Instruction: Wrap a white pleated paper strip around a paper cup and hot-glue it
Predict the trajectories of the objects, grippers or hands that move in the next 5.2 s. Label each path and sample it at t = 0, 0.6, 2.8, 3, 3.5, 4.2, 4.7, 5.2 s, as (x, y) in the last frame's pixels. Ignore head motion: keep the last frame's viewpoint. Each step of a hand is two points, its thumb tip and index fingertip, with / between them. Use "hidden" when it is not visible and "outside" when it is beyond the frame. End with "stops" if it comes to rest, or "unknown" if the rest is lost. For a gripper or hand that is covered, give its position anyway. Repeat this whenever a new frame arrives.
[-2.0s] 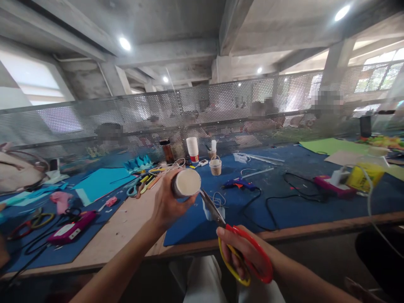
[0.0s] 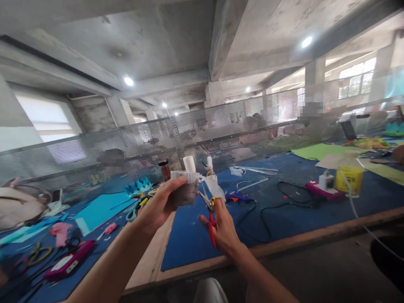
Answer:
paper cup wrapped in white pleated paper: (184, 188) (186, 192) (193, 193) (194, 193) (197, 191) (197, 196) (201, 198) (200, 198)
red and yellow scissors: (210, 213) (212, 217) (213, 214) (213, 214) (218, 211) (251, 183) stops
white pleated paper offcut: (214, 186) (213, 196) (222, 199) (222, 199) (227, 195) (230, 207) stops
left hand: (187, 178)/(192, 178) (191, 180)/(194, 183) (191, 186)/(197, 183) (192, 186)/(197, 183) (196, 182)/(198, 182) (197, 191)/(200, 189) (201, 196)/(201, 191) (204, 199)/(203, 193)
right hand: (200, 214)/(208, 210) (203, 214)/(209, 207) (209, 212)/(215, 211) (211, 213)/(216, 212) (214, 206)/(218, 214) (250, 183)/(253, 181) (218, 182)/(217, 180) (206, 190)/(206, 191)

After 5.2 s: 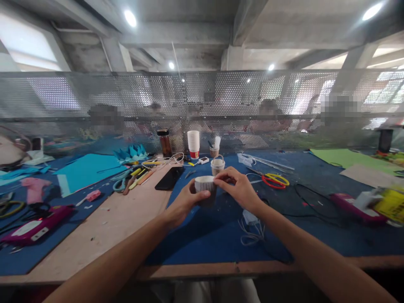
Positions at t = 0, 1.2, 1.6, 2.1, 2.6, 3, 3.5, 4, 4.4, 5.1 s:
white pleated paper offcut: (250, 217) (250, 217) (250, 217) (250, 217) (250, 217) (261, 212) (280, 195) (272, 194) (266, 193) (266, 193)
left hand: (210, 192)/(209, 182) (212, 197)/(208, 181) (212, 193)/(207, 180) (210, 191)/(207, 181) (205, 185)/(206, 180) (204, 185)/(205, 180) (205, 185)/(206, 181) (208, 190)/(204, 177) stops
right hand: (215, 181)/(214, 181) (219, 182)/(222, 183) (218, 183)/(219, 185) (220, 181)/(219, 185) (245, 211)/(248, 204) (258, 201)/(254, 201) (280, 183)/(276, 182) (246, 192)/(251, 192) (270, 183)/(271, 179) (272, 179)/(273, 174)

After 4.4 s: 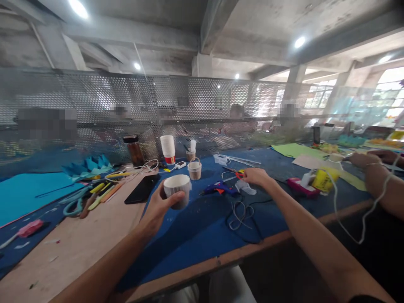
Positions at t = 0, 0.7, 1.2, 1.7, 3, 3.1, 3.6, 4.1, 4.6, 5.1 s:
paper cup wrapped in white pleated paper: (178, 191) (179, 192) (178, 190) (177, 192) (181, 191) (180, 191) (179, 190) (181, 192) (175, 188) (170, 182)
red and yellow scissors: (240, 174) (241, 173) (230, 167) stops
blue hot glue gun: (220, 189) (220, 189) (220, 189) (212, 189) (199, 170) (197, 169) (192, 173) (195, 174) (207, 163) (205, 170)
left hand: (184, 191)/(179, 181) (184, 191)/(180, 182) (184, 191)/(179, 181) (183, 191)/(180, 181) (191, 199)/(186, 184) (190, 197)/(185, 183) (189, 196)/(182, 183) (186, 191)/(187, 184) (176, 185)/(177, 177) (172, 184)/(168, 172)
right hand: (242, 178)/(243, 174) (244, 174)/(245, 170) (228, 169)/(228, 165) (218, 193)/(227, 190) (195, 186)/(198, 180) (192, 187)/(197, 180) (189, 190)/(193, 189) (190, 191)/(193, 190) (205, 178)/(207, 180) (202, 181)/(201, 186)

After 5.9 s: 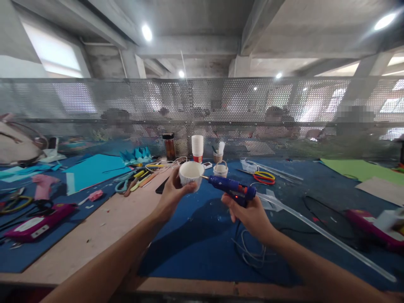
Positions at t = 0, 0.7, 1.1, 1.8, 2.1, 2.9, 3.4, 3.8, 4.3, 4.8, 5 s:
right hand: (222, 197)/(224, 200) (222, 196)/(228, 207) (222, 196)/(224, 204) (223, 195)/(223, 202) (223, 195)/(223, 201) (222, 195)/(223, 202) (223, 194)/(224, 201) (224, 192)/(225, 199) (225, 191)/(229, 203) (226, 189)/(234, 205) (227, 188)/(234, 204)

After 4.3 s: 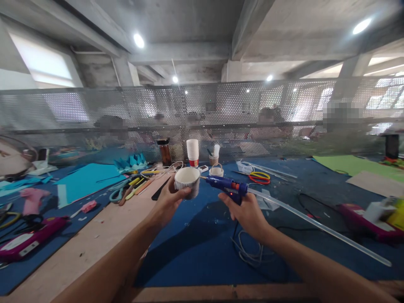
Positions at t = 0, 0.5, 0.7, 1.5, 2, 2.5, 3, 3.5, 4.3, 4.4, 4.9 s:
blue hot glue gun: (228, 186) (229, 185) (229, 184) (229, 184) (229, 184) (229, 184) (229, 186) (227, 189) (225, 196) stops
left hand: (191, 188)/(188, 169) (190, 189)/(191, 172) (190, 189)/(191, 173) (187, 187)/(194, 174) (184, 185)/(195, 175) (182, 185)/(195, 175) (183, 186)/(194, 175) (186, 186)/(196, 177) (191, 189)/(196, 175) (191, 189)/(195, 174) (190, 188)/(199, 177)
right hand: (220, 193)/(225, 205) (220, 192)/(229, 207) (221, 191)/(230, 206) (221, 191)/(229, 206) (221, 191)/(229, 207) (221, 192)/(230, 208) (220, 193)/(228, 208) (219, 196)/(222, 205) (216, 203)/(221, 206) stops

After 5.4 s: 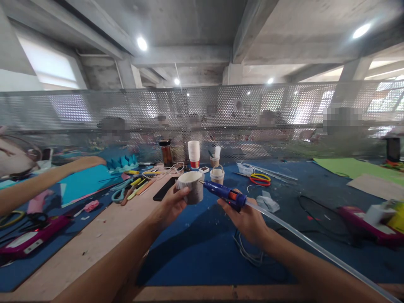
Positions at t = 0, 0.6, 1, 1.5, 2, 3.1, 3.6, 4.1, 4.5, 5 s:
paper cup wrapped in white pleated paper: (191, 188) (191, 188) (191, 188) (191, 188) (191, 188) (189, 187) (183, 183) (183, 181) (187, 183) (193, 188)
blue hot glue gun: (227, 195) (229, 192) (229, 190) (230, 188) (226, 197) (233, 197) (235, 209) (235, 209) hidden hidden
left hand: (190, 188)/(195, 174) (188, 187)/(198, 180) (187, 187)/(197, 176) (188, 187)/(197, 176) (191, 190)/(196, 177) (193, 189)/(193, 177) (194, 192)/(176, 173) (193, 189)/(175, 172) (192, 190)/(188, 174) (192, 193)/(199, 180)
right hand: (220, 200)/(224, 204) (222, 198)/(226, 202) (222, 195)/(224, 198) (223, 194)/(225, 202) (219, 203)/(224, 208) (237, 195)/(245, 203) (184, 198)/(199, 193) (200, 188)/(201, 191) (206, 189)/(206, 193) (211, 189)/(208, 194)

